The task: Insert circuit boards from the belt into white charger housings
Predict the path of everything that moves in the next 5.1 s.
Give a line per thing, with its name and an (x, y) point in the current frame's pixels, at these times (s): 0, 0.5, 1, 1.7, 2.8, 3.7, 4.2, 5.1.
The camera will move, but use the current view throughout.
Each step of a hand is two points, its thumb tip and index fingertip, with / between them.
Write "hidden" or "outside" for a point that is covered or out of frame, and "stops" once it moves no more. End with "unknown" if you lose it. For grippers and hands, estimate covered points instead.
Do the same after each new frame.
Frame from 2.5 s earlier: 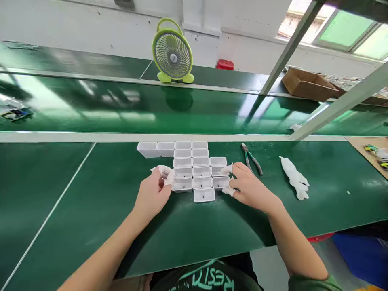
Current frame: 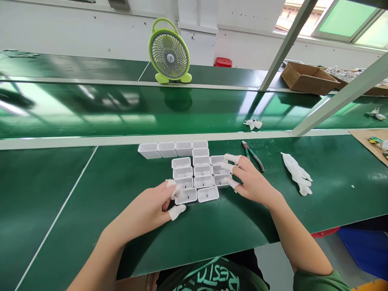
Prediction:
white charger housing: (201, 152) (201, 152) (201, 152) (201, 152) (201, 152) (201, 152) (201, 152) (208, 138)
left hand: (177, 204)/(170, 204) (187, 206)/(176, 166) (189, 206)/(182, 166) (187, 204)/(181, 167) (188, 198)/(178, 159) (189, 186)/(182, 161) (178, 175)/(175, 159) (179, 179)/(177, 159)
right hand: (229, 178)/(221, 172) (228, 191)/(226, 164) (223, 188)/(222, 171) (226, 191)/(222, 169) (220, 189)/(223, 152) (219, 189)/(222, 152) (224, 186)/(226, 149) (216, 145)/(218, 149)

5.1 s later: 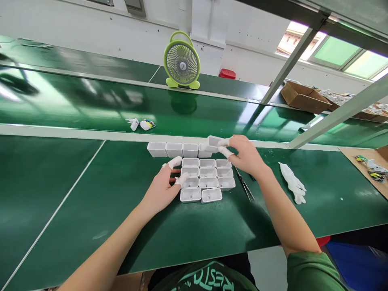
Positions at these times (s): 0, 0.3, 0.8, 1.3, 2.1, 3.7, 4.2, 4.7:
white charger housing: (157, 150) (157, 150) (157, 150) (157, 150) (157, 150) (157, 153) (160, 162) (160, 162)
circuit board with plug cap: hidden hidden (292, 127) (292, 127) (292, 127) (261, 125) (253, 125) hidden
white charger housing: (215, 143) (244, 196) (230, 197) (229, 195) hidden (229, 196) stops
left hand: (185, 179)/(183, 160) (183, 180)/(174, 181) (184, 206)/(170, 206) (182, 201)/(168, 206) (182, 170)/(184, 158) (159, 160)/(157, 155) (160, 164)/(157, 160) (166, 166)/(155, 162)
right hand: (223, 150)/(224, 154) (251, 198)/(255, 196) (241, 202)/(249, 203) (229, 202)/(244, 202) (221, 198)/(225, 209) (256, 133)/(259, 128) (251, 131)/(253, 126) unknown

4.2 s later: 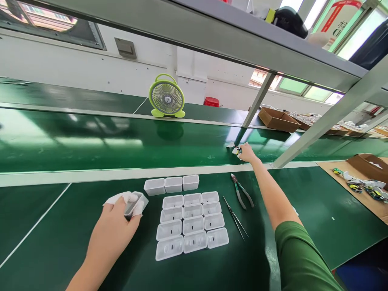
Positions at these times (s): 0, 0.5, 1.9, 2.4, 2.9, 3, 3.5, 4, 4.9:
white charger housing: (136, 205) (135, 205) (180, 256) (180, 270) (180, 272) (180, 272) (178, 271) (178, 272) (175, 275)
circuit board with plug cap: (236, 150) hidden (216, 277) (205, 267) (202, 267) (202, 266) (200, 268) (202, 269) (198, 270)
left hand: (136, 207)/(133, 200) (143, 209)/(130, 204) (183, 274)/(184, 226) (183, 281)/(186, 234) (186, 289)/(188, 235) (186, 287)/(188, 234) (188, 290)/(187, 233) outside/(190, 235) (187, 288)/(187, 234)

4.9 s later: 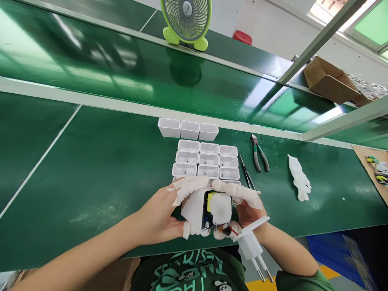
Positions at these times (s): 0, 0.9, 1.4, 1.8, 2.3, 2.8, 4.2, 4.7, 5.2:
white charger housing: (195, 209) (221, 242) (221, 235) (221, 235) (222, 233) (221, 231) (218, 234) (225, 230) (230, 227)
circuit board with plug cap: (222, 213) (234, 262) (219, 235) (215, 227) (216, 228) (217, 227) (224, 231) (223, 229) (223, 227)
left hand: (203, 218)/(211, 178) (210, 273)/(221, 209) (203, 227)/(209, 229) (185, 236)/(181, 245) (179, 252)/(185, 266) (182, 255)/(196, 259) (203, 219)/(219, 222) (194, 214)/(210, 212) (200, 220)/(215, 212)
right hand: (215, 230)/(221, 192) (228, 249)/(227, 222) (218, 242)/(228, 220) (218, 242)/(223, 224) (217, 243)/(225, 226) (217, 239)/(228, 219) (216, 245)/(225, 228) unknown

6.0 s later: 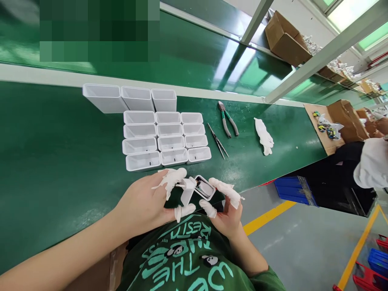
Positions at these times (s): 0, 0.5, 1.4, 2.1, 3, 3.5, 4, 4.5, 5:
white charger housing: (204, 188) (199, 205) (229, 149) (207, 58) hidden hidden hidden hidden hidden
circuit board with plug cap: (192, 188) (207, 169) hidden (208, 35) hidden hidden hidden hidden hidden
white charger housing: (104, 98) (104, 98) (104, 98) (104, 98) (109, 94) (125, 97) (139, 103) (140, 104) (143, 104)
white charger housing: (138, 99) (138, 99) (138, 99) (138, 99) (142, 97) (157, 100) (168, 105) stops
white charger housing: (164, 100) (164, 100) (164, 100) (164, 100) (168, 99) (183, 102) (191, 107) stops
left hand: (191, 199)/(187, 176) (180, 213)/(191, 197) (178, 200)/(186, 182) (113, 139)/(99, 106) (110, 108)/(104, 87) unknown
right hand: (203, 201)/(216, 186) (216, 197)/(203, 186) (243, 148)/(239, 141) (211, 65)/(219, 58) (178, 95)/(184, 103) (193, 101)/(196, 110) (201, 111)/(200, 115) (203, 112)/(195, 103) (203, 112)/(195, 107)

